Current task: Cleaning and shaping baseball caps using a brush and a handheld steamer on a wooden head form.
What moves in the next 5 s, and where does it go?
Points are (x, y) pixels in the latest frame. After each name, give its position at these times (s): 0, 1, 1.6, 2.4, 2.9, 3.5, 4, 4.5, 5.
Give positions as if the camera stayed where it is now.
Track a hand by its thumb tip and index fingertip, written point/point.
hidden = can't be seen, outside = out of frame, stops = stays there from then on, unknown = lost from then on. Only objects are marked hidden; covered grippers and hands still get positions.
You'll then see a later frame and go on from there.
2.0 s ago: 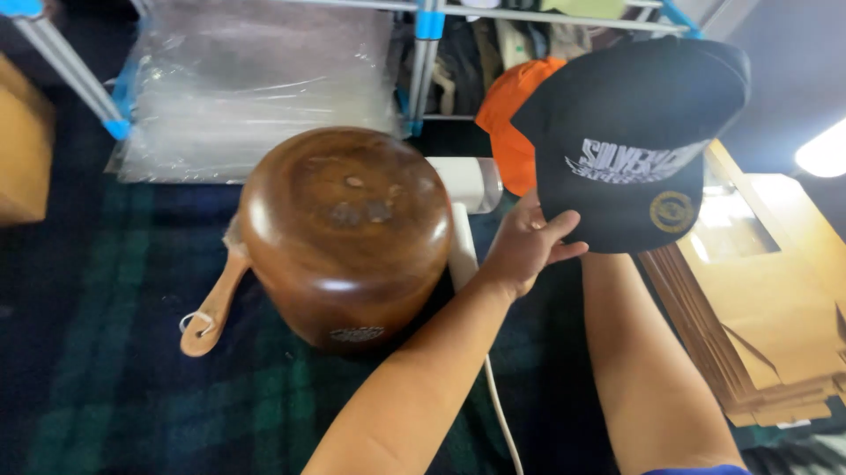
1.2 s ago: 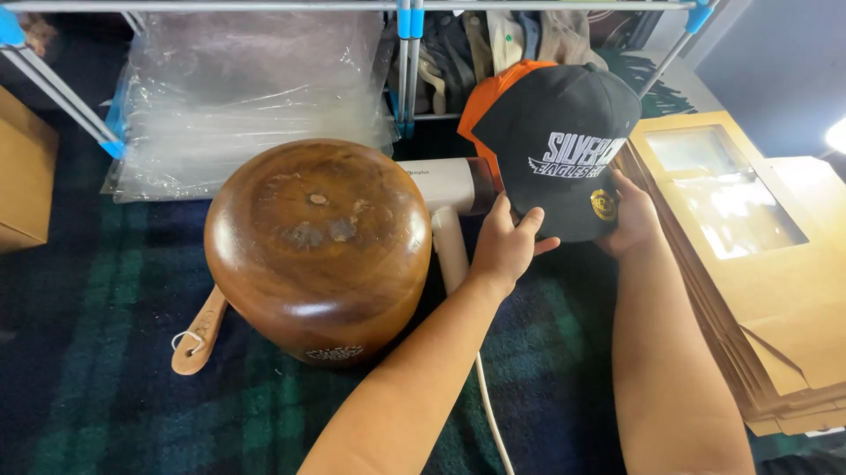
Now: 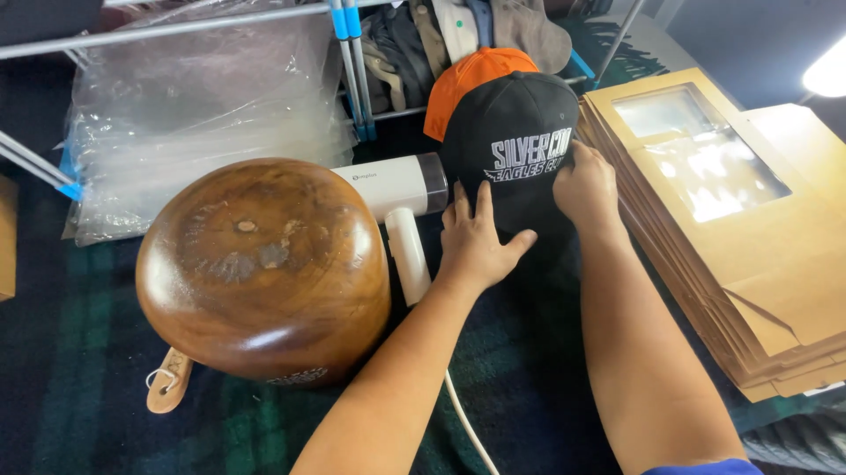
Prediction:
black cap with white lettering: (513, 145) (502, 133) (593, 42) (500, 133) (443, 133) hidden hidden hidden hidden
orange NY baseball cap: (469, 79) (469, 79) (501, 105) outside (524, 94) (495, 134) (493, 130) (506, 130) (506, 130)
left hand: (530, 237)/(481, 183) (520, 204)/(463, 172) (515, 169)/(498, 153) (452, 69)/(455, 16) (535, 179)/(541, 153) (535, 205)/(498, 182) (553, 234)/(524, 201) outside outside
right hand: (570, 166)/(567, 141) (520, 227)/(543, 144) (583, 132)/(579, 111) (536, 186)/(516, 148) (660, 125)/(644, 102) (540, 171)/(546, 138) (547, 157)/(557, 123) (379, 335)/(362, 329) outside

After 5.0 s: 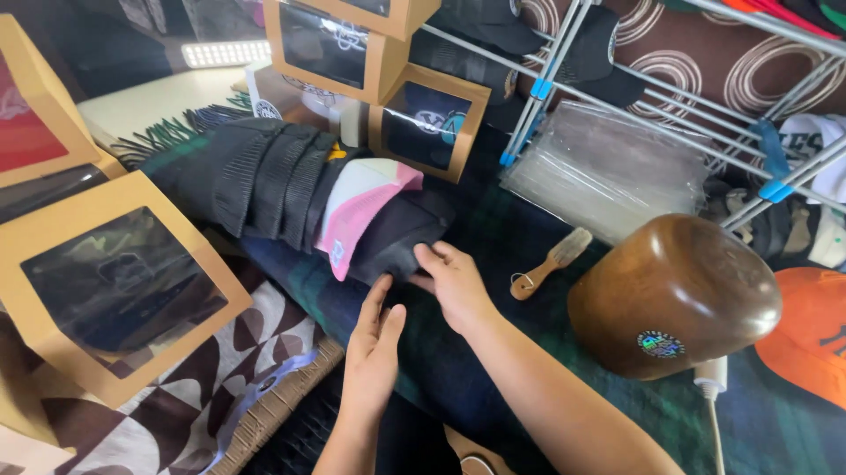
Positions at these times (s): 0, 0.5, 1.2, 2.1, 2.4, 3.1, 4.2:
black mesh trucker cap with round eagle patch: (400, 237) (634, 362) outside (687, 310) (732, 313) (759, 310) (782, 305)
wooden bristle brush: (553, 263) (553, 263) (553, 263) (553, 263) (572, 270) (602, 196) (607, 240)
left hand: (397, 308)/(385, 276) (531, 355)/(512, 302) (726, 375)/(704, 336) (640, 399)/(652, 382) (589, 289)/(586, 261) (600, 224)/(609, 191) (608, 263)/(610, 229)
right hand: (420, 247)/(416, 256) (697, 431)/(670, 402) outside/(829, 452) (763, 293)/(741, 279) (800, 299)/(765, 268) (808, 299)/(754, 262) (824, 313)/(785, 261)

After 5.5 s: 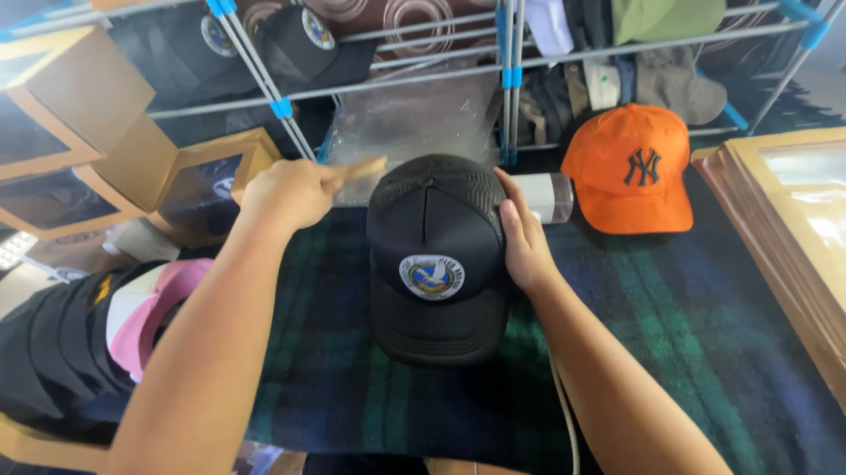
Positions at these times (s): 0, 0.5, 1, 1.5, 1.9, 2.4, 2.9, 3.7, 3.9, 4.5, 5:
black mesh trucker cap with round eagle patch: (438, 256) (449, 253) (459, 260) (459, 260) (448, 241) (432, 251) (427, 250) (433, 258) (432, 255) (444, 257) (452, 267)
wooden bristle brush: (346, 174) (440, 140) (499, 151) (551, 262) (503, 299) (315, 286) (328, 296) (348, 186) (387, 186) (435, 175) (514, 190)
left hand: (347, 174)/(357, 161) (424, 139)/(424, 135) (490, 149)/(491, 135) (518, 232)/(512, 218) (453, 331)/(483, 327) (298, 322)/(308, 314) (337, 346)/(337, 322) (354, 243)/(362, 206) (374, 249)/(387, 211) (412, 235)/(419, 216) (482, 232)/(470, 244)
right hand: (510, 196)/(495, 163) (513, 193)/(493, 175) (581, 180)/(536, 171) (556, 178)/(517, 167) (516, 206)/(494, 177) (516, 204)/(487, 184) (517, 206)/(489, 184) (518, 202)/(492, 187) (517, 201)/(491, 185) (508, 198)/(489, 200) (517, 212)/(502, 210)

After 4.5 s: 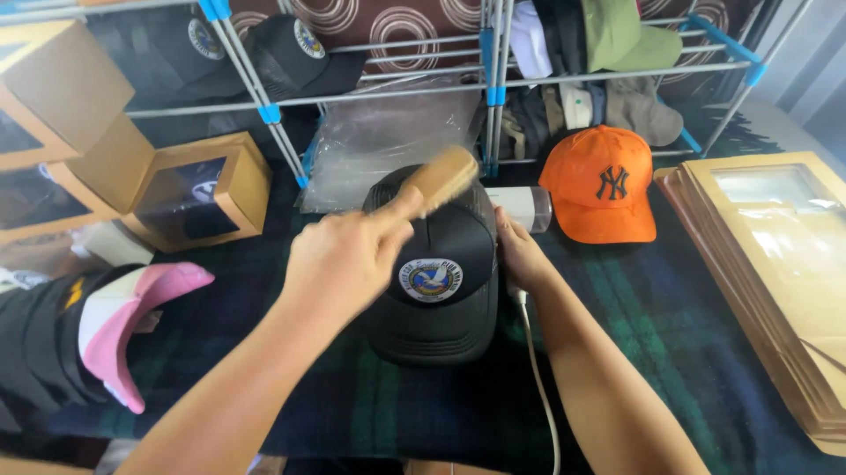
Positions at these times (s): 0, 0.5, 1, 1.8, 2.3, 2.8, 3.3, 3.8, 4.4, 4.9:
wooden bristle brush: (431, 187) (501, 202) (516, 249) (354, 322) (329, 315) (508, 277) (338, 301) (373, 180) (423, 122) (501, 196)
left hand: (408, 242)/(412, 226) (471, 241)/(459, 251) (488, 272)/(493, 266) (319, 346)/(335, 328) (324, 364)/(310, 333) (487, 324)/(496, 289) (328, 356)/(327, 326) (347, 228)/(358, 203) (401, 162)/(418, 139) (462, 171)/(471, 164)
right hand: (490, 212)/(470, 214) (496, 226)/(481, 224) (490, 217)/(482, 198) (495, 217)/(472, 204) (496, 216)/(473, 206) (499, 216)/(476, 207) (496, 226)/(475, 206) (496, 226)/(473, 207) (497, 225)/(475, 206) (478, 291)/(483, 198)

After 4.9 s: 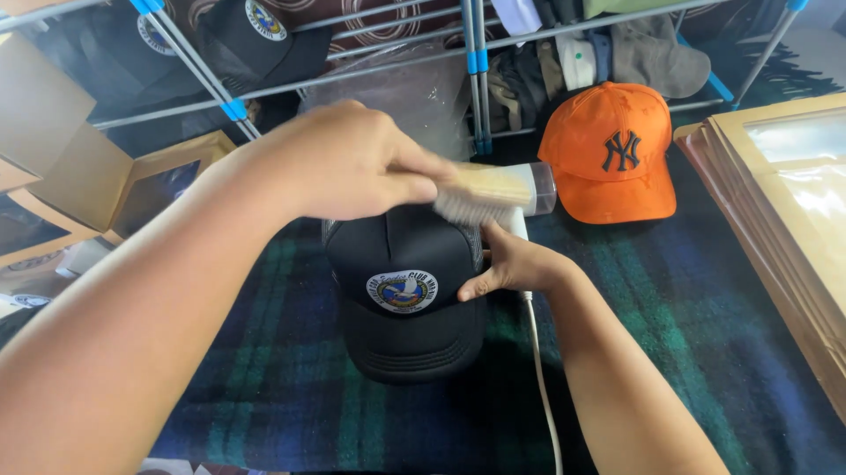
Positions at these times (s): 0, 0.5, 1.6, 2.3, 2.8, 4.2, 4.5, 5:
wooden bristle brush: (472, 189) (463, 158) (300, 252) (304, 249) (348, 248) (333, 143) (479, 249) (426, 162)
left hand: (420, 165)/(436, 152) (442, 136)/(427, 130) (298, 294)/(294, 263) (305, 302)/(288, 267) (303, 306)/(309, 275) (313, 189)/(309, 192) (447, 243)/(439, 258) (395, 193)/(426, 173)
right hand: (460, 294)/(467, 183) (456, 293)/(450, 200) (449, 300)/(442, 208) (442, 312)/(439, 218) (452, 301)/(443, 211) (440, 313)/(448, 203) (450, 311)/(436, 235) (459, 295)/(449, 206)

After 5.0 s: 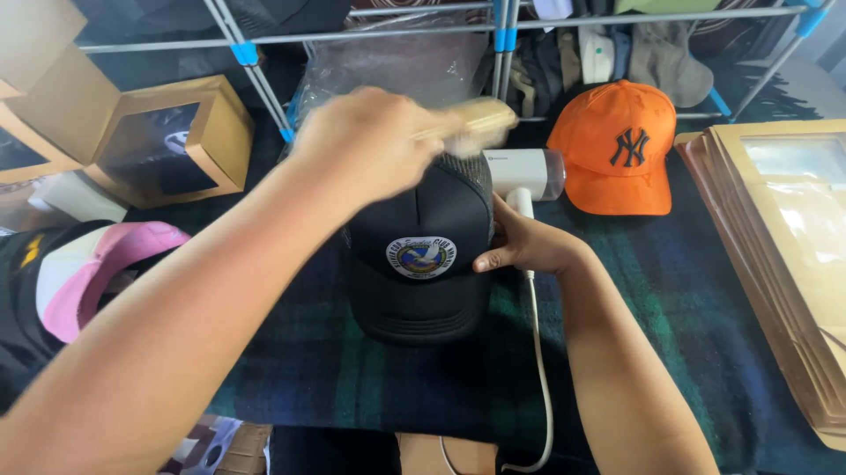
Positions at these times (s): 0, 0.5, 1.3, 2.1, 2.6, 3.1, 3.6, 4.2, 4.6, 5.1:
wooden bristle brush: (463, 127) (353, 280) (310, 299) (444, 320) (339, 297) (313, 217) (445, 309) (337, 335) (274, 264) (265, 260)
white handheld steamer: (520, 181) (520, 181) (520, 181) (520, 181) (520, 181) (520, 181) (520, 181) (520, 181) (519, 181) (579, 124)
left hand: (429, 153)/(458, 139) (347, 342)/(337, 317) (295, 349)/(301, 334) (390, 346)/(413, 325) (317, 349)/(314, 317) (321, 278)/(306, 243) (422, 364)/(424, 326) (302, 382)/(313, 359) (254, 272)/(255, 262) (343, 177)/(356, 142)
right hand: (472, 265)/(465, 180) (472, 267)/(459, 188) (488, 232)/(466, 195) (481, 238)/(462, 199) (485, 241)/(468, 198) (482, 240)/(462, 190) (486, 224)/(469, 187) (502, 199)/(478, 193) (496, 220)/(532, 209) (558, 196)/(568, 170)

